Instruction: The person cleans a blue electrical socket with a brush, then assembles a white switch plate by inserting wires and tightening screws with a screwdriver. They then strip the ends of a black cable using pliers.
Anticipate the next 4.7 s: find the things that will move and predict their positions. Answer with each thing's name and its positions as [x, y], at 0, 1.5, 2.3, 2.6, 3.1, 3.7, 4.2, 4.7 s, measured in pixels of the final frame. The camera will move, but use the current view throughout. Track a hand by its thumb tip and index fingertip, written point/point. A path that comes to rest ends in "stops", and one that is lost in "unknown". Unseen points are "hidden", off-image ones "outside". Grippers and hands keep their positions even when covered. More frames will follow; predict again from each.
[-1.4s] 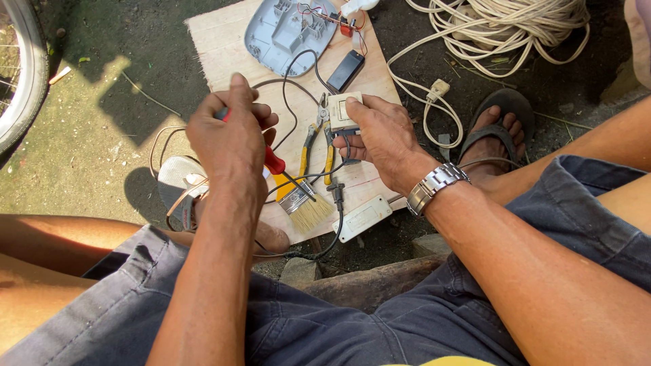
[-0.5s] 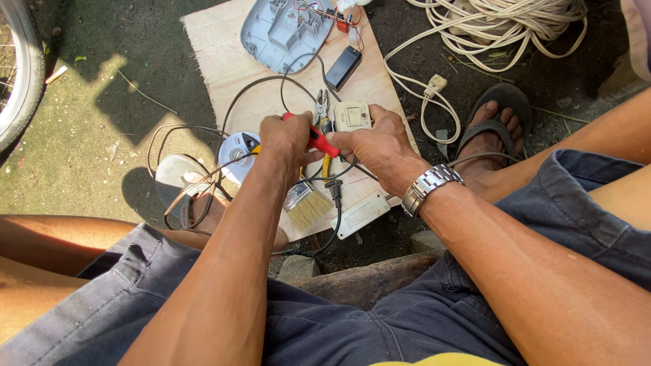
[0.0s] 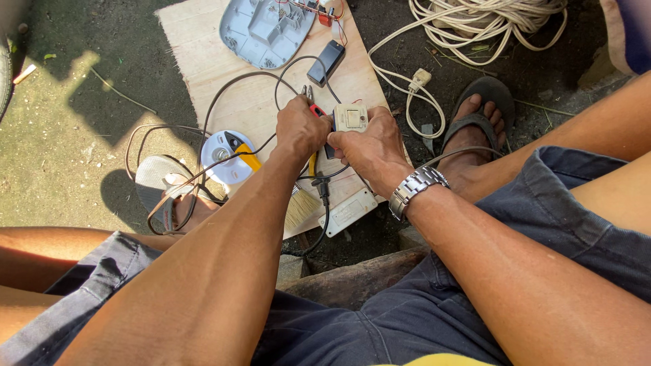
red-handled screwdriver: [317, 111] [364, 116] stops
cream square switch box: [351, 118] [331, 114] [326, 82] [323, 79] [345, 47] [340, 69] [344, 79] [336, 75]
round white lamp socket: [227, 157] [227, 157] [236, 158] [232, 156] [202, 100] [211, 100] [205, 102] [205, 102]
yellow paintbrush: [290, 197] [279, 189] [288, 176] stops
left hand: [329, 120]/[311, 111] [273, 168]/[263, 169] [230, 158]/[227, 147] [233, 165]/[220, 153] [184, 83]/[173, 84] [204, 99]/[192, 86] [262, 135]/[242, 149] [286, 179]/[269, 184]
right hand: [332, 138]/[354, 122] [316, 139]/[336, 103] [304, 104]/[323, 63] [304, 104]/[328, 63] [316, 57]/[332, 46] [322, 90]/[341, 59] [327, 95]/[337, 81] [340, 90]/[354, 58]

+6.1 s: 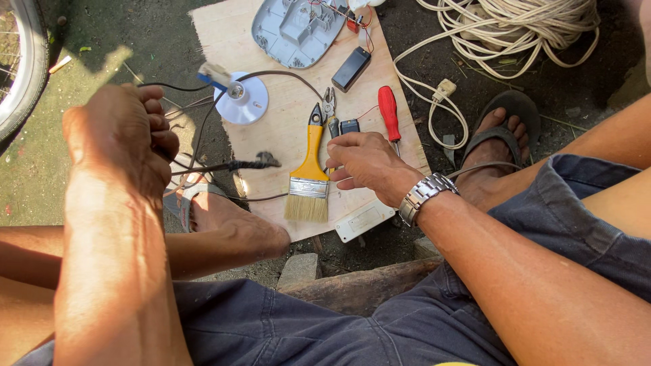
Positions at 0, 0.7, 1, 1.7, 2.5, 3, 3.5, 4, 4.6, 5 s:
cream square switch box: [215, 75] [210, 49] [228, 65] [210, 47] stops
black power cord with plug: [254, 163] [270, 157] [245, 176] [266, 155] stops
left hand: [141, 104]/[161, 91] [168, 98]/[180, 94] [190, 106]/[177, 113] [292, 74]/[290, 78] [326, 80]/[322, 85] [319, 80]/[306, 58] [336, 71]/[322, 58] [338, 75]/[315, 76] [341, 101]/[321, 90] [347, 147]/[335, 127]
right hand: [334, 149]/[331, 148] [335, 149]/[334, 149] [336, 147]/[335, 149] [339, 139]/[335, 151] [346, 120]/[344, 132] [354, 114]/[352, 124] [348, 114]/[349, 126] [345, 120]/[345, 130] [367, 147]/[370, 143] [370, 145]/[372, 143]

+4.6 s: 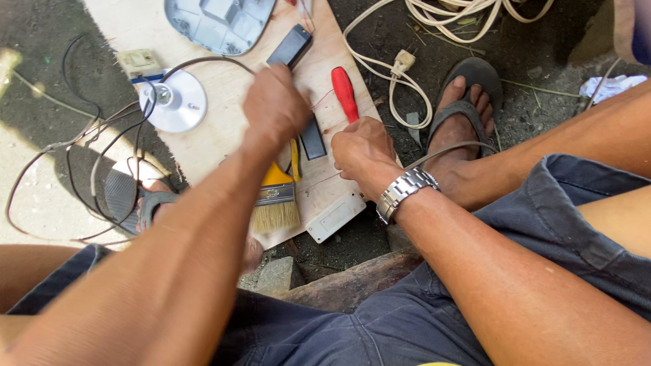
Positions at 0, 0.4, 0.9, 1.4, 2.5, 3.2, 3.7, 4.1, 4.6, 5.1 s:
left hand: [306, 92]/[284, 83] [321, 141]/[305, 122] [340, 152]/[305, 124] [318, 140]/[307, 131] [296, 41]/[292, 59] outside outside outside outside outside
right hand: [341, 143]/[344, 137] [344, 140]/[346, 136] [347, 145]/[346, 146] [348, 138]/[341, 139] [341, 135]/[336, 146] [340, 108]/[338, 126] [343, 112]/[344, 134] [343, 113]/[345, 134] [339, 123]/[340, 141] [347, 137]/[344, 148]

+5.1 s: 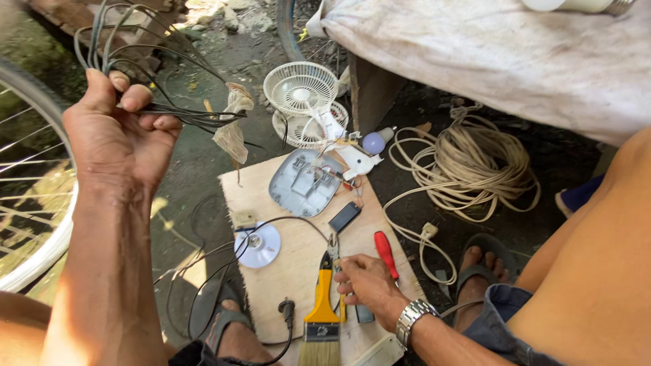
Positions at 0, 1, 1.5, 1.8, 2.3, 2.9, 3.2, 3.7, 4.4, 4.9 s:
coiled black cable: [142, 86] [100, 229] [155, 234] [177, 195] [169, 174] [201, 190] [215, 207] [217, 211] [212, 212] [217, 200]
left hand: [81, 65]/[116, 88] outside/[7, 196] unknown
right hand: [343, 259]/[338, 266] [333, 218]/[314, 212] [345, 214]/[319, 232] [377, 204]/[354, 224] [360, 243]/[335, 256] [349, 239]/[331, 246] [356, 243]/[345, 252] [377, 240]/[373, 235] [359, 246]/[354, 238] [321, 256]/[317, 255]

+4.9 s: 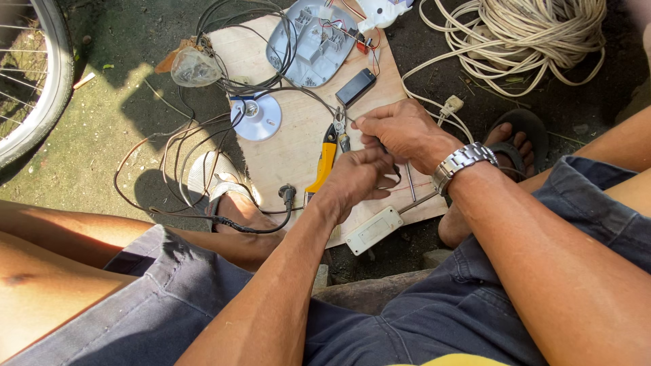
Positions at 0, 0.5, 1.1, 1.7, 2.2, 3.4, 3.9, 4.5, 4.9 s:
yellow paintbrush: [320, 177] [320, 187] [306, 201] [303, 208] stops
yellow and grey pliers: [340, 134] [340, 134] [340, 134] [339, 137] [315, 140] [306, 131] [301, 130] [290, 135] [279, 143]
coiled black cable: [254, 61] [246, 67] [249, 60] [254, 62] [246, 55] [248, 60] [247, 69] [242, 78] [239, 80]
left hand: [389, 164]/[398, 164] [328, 172]/[327, 175] [307, 180]/[294, 179] [340, 177]/[315, 157] [322, 161]/[323, 170] [311, 151]/[312, 148] [305, 146]/[305, 145] [298, 142]/[298, 142] [294, 146]/[295, 142]
right hand: [360, 121]/[357, 127] [365, 121]/[367, 125] [367, 115]/[369, 119] [354, 126]/[357, 133] [350, 115]/[355, 119] [361, 112]/[349, 104] [362, 116]/[347, 107] [364, 128]/[347, 117] [323, 109]/[321, 118]

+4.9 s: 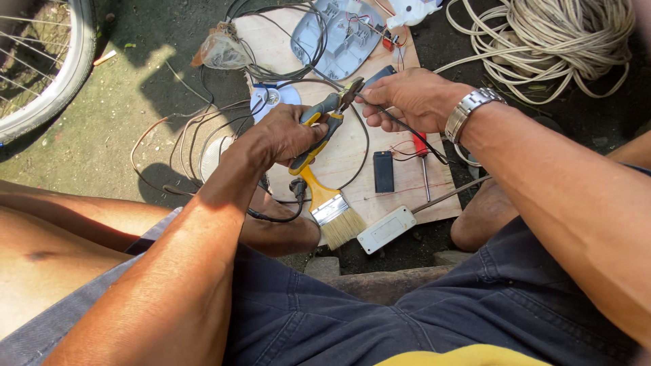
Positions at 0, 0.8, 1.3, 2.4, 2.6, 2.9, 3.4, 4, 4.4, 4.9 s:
yellow and grey pliers: [331, 113] [325, 111] [325, 115] [322, 115] [321, 114] [321, 115] [325, 117] [327, 102] [340, 59] [379, 84]
left hand: [328, 128]/[329, 125] [319, 128]/[318, 124] [324, 125]/[313, 141] [325, 134]/[317, 143] [326, 135]/[318, 144] [324, 139]/[315, 151] [333, 151]/[315, 162] [336, 123]/[332, 133] [343, 92]/[319, 103] [363, 122]/[355, 112]
right hand: [363, 92]/[359, 102] [366, 102]/[353, 100] [369, 103]/[357, 100] [365, 103]/[350, 96] [364, 103]/[350, 96] [361, 103]/[347, 98] [350, 104]/[346, 112] [363, 87]/[359, 94] [418, 29]/[406, 30] [462, 26]/[446, 16]

